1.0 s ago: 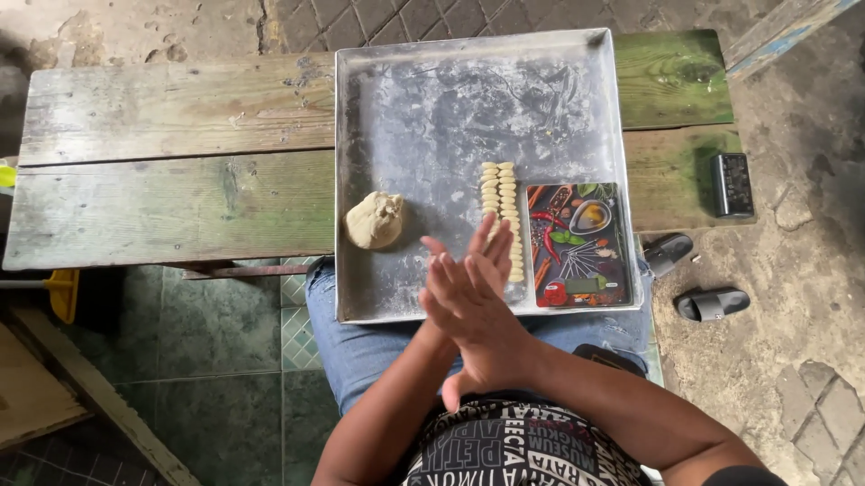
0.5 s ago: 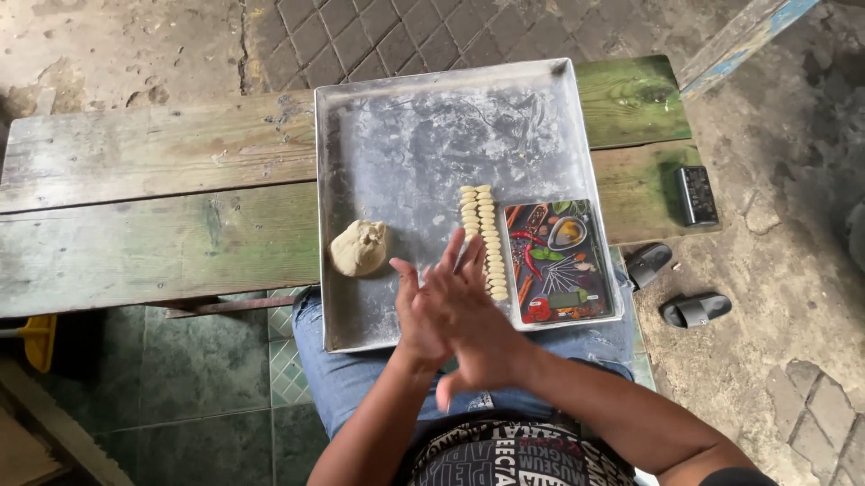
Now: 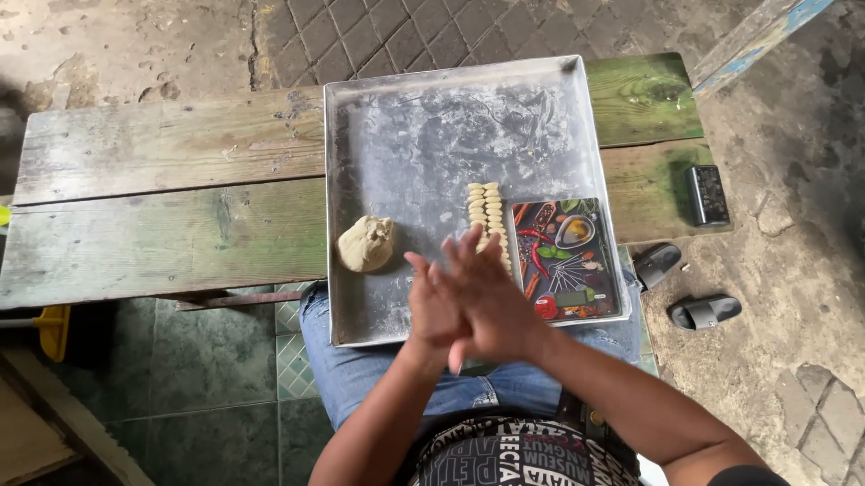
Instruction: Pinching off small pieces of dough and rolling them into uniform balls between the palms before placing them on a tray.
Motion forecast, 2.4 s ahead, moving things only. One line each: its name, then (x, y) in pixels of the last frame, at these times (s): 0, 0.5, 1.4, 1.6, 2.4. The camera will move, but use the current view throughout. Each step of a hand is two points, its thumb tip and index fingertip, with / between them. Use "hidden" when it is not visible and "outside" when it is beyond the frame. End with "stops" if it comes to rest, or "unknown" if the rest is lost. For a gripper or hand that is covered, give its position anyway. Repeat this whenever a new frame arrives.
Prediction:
left hand: (408, 248)/(481, 225) (400, 249)/(477, 226) (402, 247)/(480, 237) (435, 269)/(490, 230) (505, 371)/(473, 252)
right hand: (456, 377)/(427, 270) (463, 354)/(448, 238) (455, 366)/(441, 253) (467, 359)/(448, 253) (557, 292)/(505, 189)

